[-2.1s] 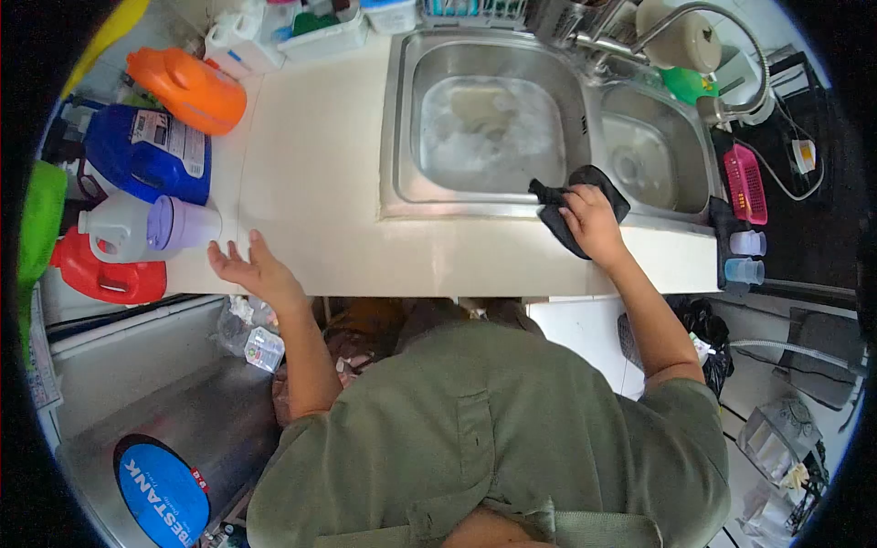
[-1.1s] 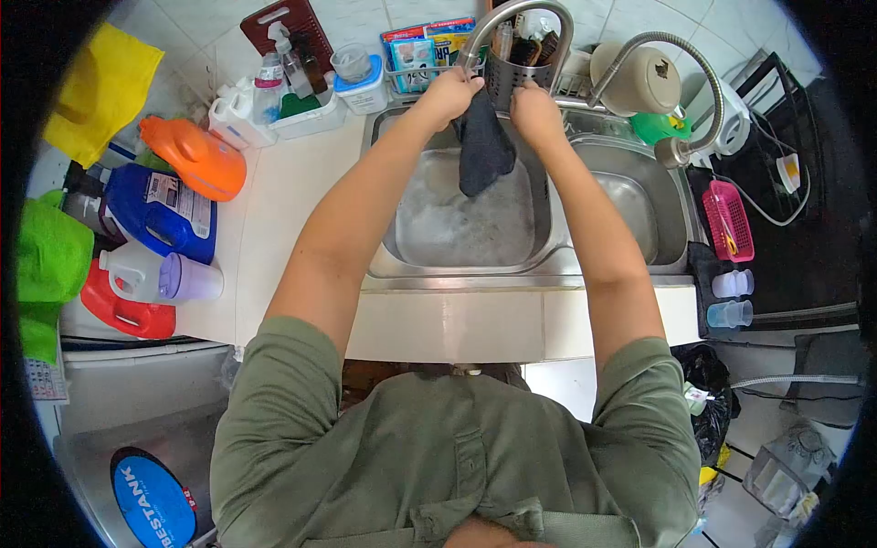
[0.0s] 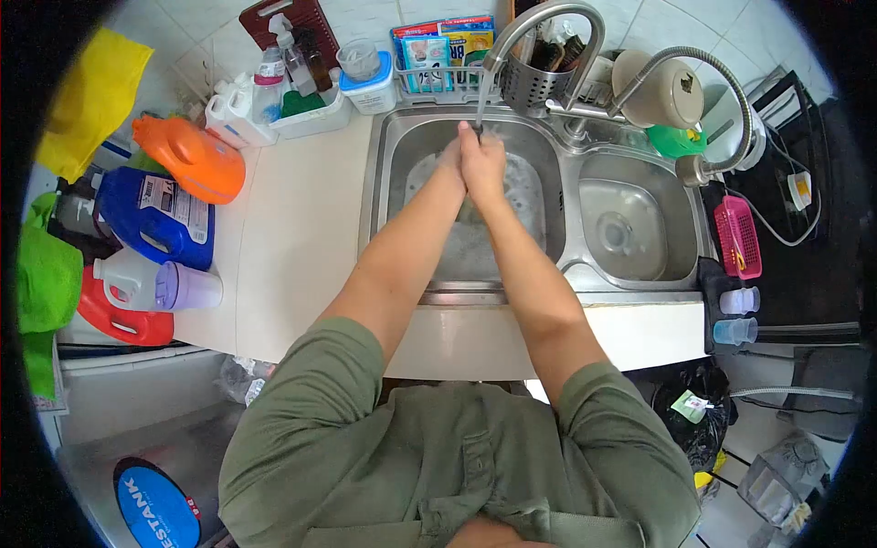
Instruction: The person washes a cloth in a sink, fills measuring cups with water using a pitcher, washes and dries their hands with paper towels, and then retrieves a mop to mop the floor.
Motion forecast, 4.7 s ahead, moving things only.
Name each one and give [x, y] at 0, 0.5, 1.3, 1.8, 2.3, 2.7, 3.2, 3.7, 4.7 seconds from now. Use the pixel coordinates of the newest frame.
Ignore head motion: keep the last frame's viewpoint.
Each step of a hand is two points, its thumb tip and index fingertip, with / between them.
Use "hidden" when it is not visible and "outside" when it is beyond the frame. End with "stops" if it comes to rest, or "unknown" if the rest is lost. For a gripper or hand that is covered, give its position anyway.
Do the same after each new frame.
dark grey cloth: [477, 132] [495, 158] [484, 150] [486, 150] [487, 149] [462, 135] [497, 152] [493, 144] [485, 145]
left hand: [459, 121]/[475, 126] [501, 140]/[493, 125] [509, 114]/[509, 116] [503, 111]/[490, 113] [517, 120]/[495, 117] [454, 90]/[458, 98] [502, 123]/[503, 123] [504, 125]/[503, 118] [497, 132]/[496, 120]
right hand: [462, 126]/[467, 143] [508, 150]/[494, 163] [484, 141]/[479, 126] [461, 146]/[464, 146] [461, 139]/[461, 131] [459, 130]/[468, 117] [543, 62]/[525, 64] [542, 71]/[545, 81] [546, 96]/[547, 84]

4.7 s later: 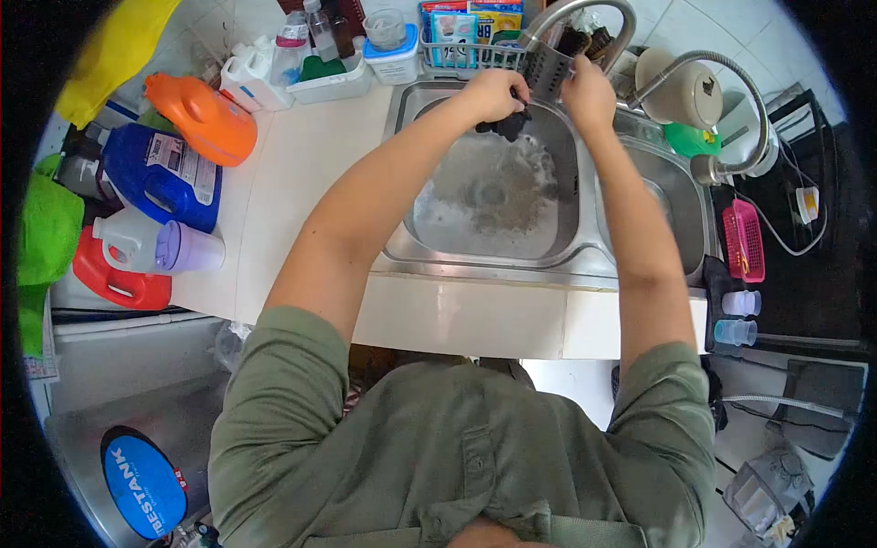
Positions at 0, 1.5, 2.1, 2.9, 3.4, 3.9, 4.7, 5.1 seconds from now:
dark grey cloth: [507, 122] [513, 119] [526, 127] [654, 324] [659, 316] stops
small white wrapper scrap: hidden hidden hidden hidden [751, 231] [729, 235] [681, 243] [593, 225]
left hand: [522, 110]/[521, 98] [502, 100]/[492, 86] [513, 96]/[508, 77] [679, 335]/[690, 298] [721, 297]/[729, 279] [733, 258]/[739, 250] [679, 253]/[681, 235] [598, 232]/[590, 213]
right hand: [572, 81]/[574, 70] [497, 125]/[524, 108] [612, 125]/[609, 125] [696, 329]/[701, 304] [758, 258]/[756, 256] [738, 219]/[734, 217] [741, 217]/[738, 216] [751, 233]/[750, 231]

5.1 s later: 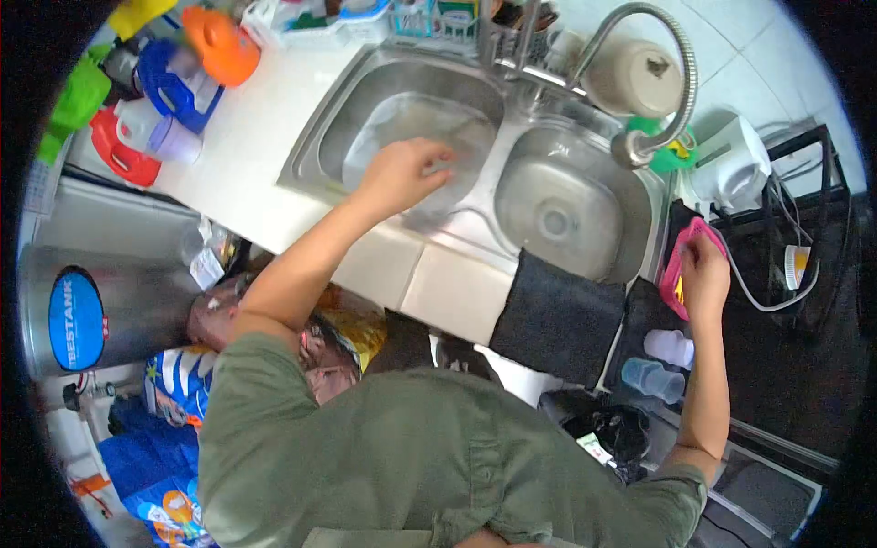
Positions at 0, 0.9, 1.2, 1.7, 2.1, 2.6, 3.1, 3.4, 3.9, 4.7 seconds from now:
small white wrapper scrap: [438, 166] [440, 161] [461, 152] [460, 119] [419, 115] [315, 108] [335, 123] [374, 120] [317, 99] hidden
small green scrap: hidden hidden hidden hidden hidden [438, 192] [414, 144] [399, 114] [339, 93] hidden
left hand: [447, 176]/[446, 158] [436, 168]/[439, 160] [455, 152]/[456, 151] [453, 117]/[457, 118] [403, 116]/[405, 114] [307, 108]/[315, 104] [327, 123]/[333, 119] [364, 115]/[368, 114] [297, 107]/[299, 98] [196, 253]/[194, 255]
right hand: [690, 247]/[690, 245] [581, 221]/[588, 220] [537, 162]/[536, 163] [462, 119]/[467, 123] [437, 125]/[439, 123] [433, 158]/[438, 152] [418, 147]/[422, 147] [375, 109]/[375, 107] [408, 125]/[415, 115] [206, 187]/[199, 180]

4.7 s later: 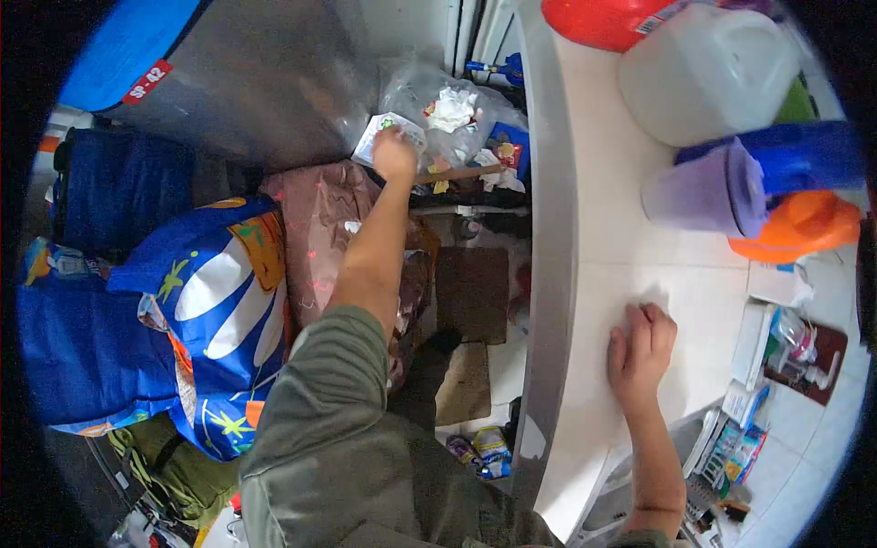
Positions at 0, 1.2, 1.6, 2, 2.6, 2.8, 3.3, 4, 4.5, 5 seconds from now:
crumpled clear plastic bag: [438, 112] [464, 130] [471, 119] [470, 131] [476, 122] [473, 123] [460, 147] stops
left hand: [419, 139]/[410, 130] [478, 160]/[465, 154] [460, 99]/[439, 89] [464, 165]/[461, 148] [470, 118]/[464, 109] [476, 128]/[459, 124] [447, 56]/[451, 90] [486, 76]/[474, 45] [753, 372]/[758, 351] [701, 502]/[698, 504]
right hand: [621, 331]/[635, 309] [615, 332]/[634, 307] [618, 329]/[634, 305] [618, 330]/[633, 304] [617, 328]/[632, 300] [617, 330]/[633, 301] [619, 333]/[637, 304] [625, 338]/[644, 314] [696, 512]/[697, 512] [679, 523]/[682, 522]

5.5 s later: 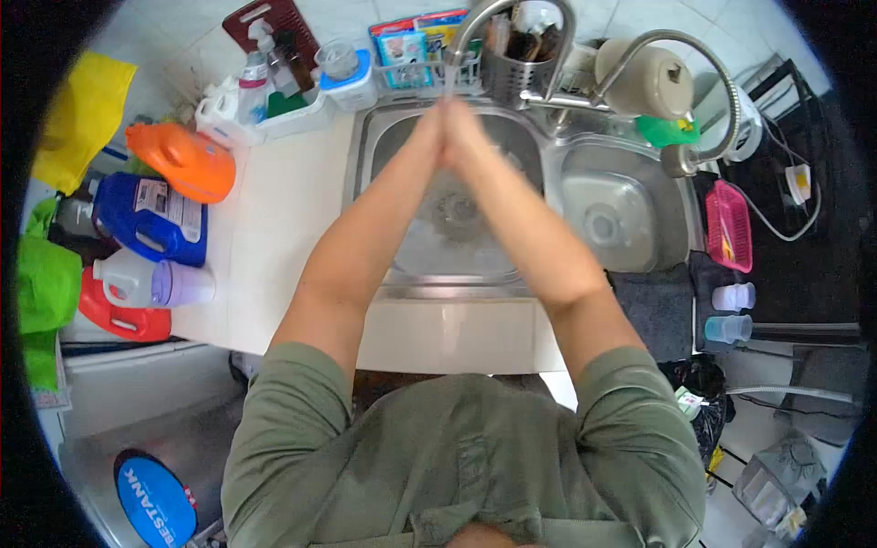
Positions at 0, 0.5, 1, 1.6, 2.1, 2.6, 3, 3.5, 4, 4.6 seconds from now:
beige plastic pitcher: [644, 78] [644, 78] [644, 78] [644, 78] [644, 78] [644, 78] [644, 78] [654, 84] [711, 61] hidden
left hand: [460, 99]/[474, 114] [457, 102]/[470, 107] [470, 117]/[463, 115] [458, 84]/[464, 96] [468, 93]/[461, 95] [442, 144]/[437, 133] [444, 187]/[442, 165] [490, 186]/[483, 162] [516, 177]/[507, 156] [595, 149]/[577, 79]
right hand: [467, 87]/[447, 97] [456, 108]/[443, 114] [461, 134]/[458, 140] [526, 48]/[513, 54] [527, 97]/[526, 94] [501, 160]/[490, 147] [679, 213]/[678, 206] [652, 113]/[673, 58] [726, 74]/[765, 49] unknown

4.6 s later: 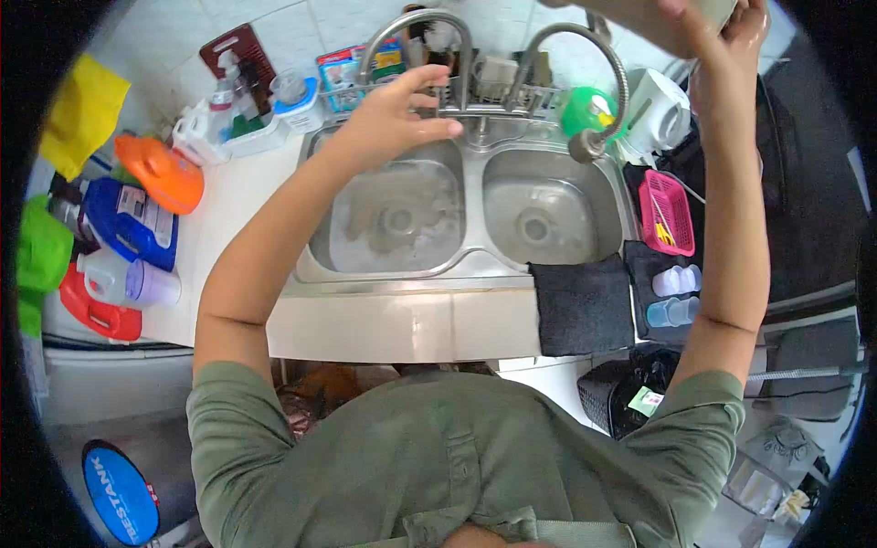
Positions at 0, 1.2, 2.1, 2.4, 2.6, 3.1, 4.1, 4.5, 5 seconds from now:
beige plastic pitcher: [658, 16] [384, 168] [376, 154] [371, 152] [372, 152] [370, 155] stops
left hand: [455, 129]/[445, 78] [341, 213]/[336, 197] [335, 196]/[324, 181] [330, 193]/[321, 178] stops

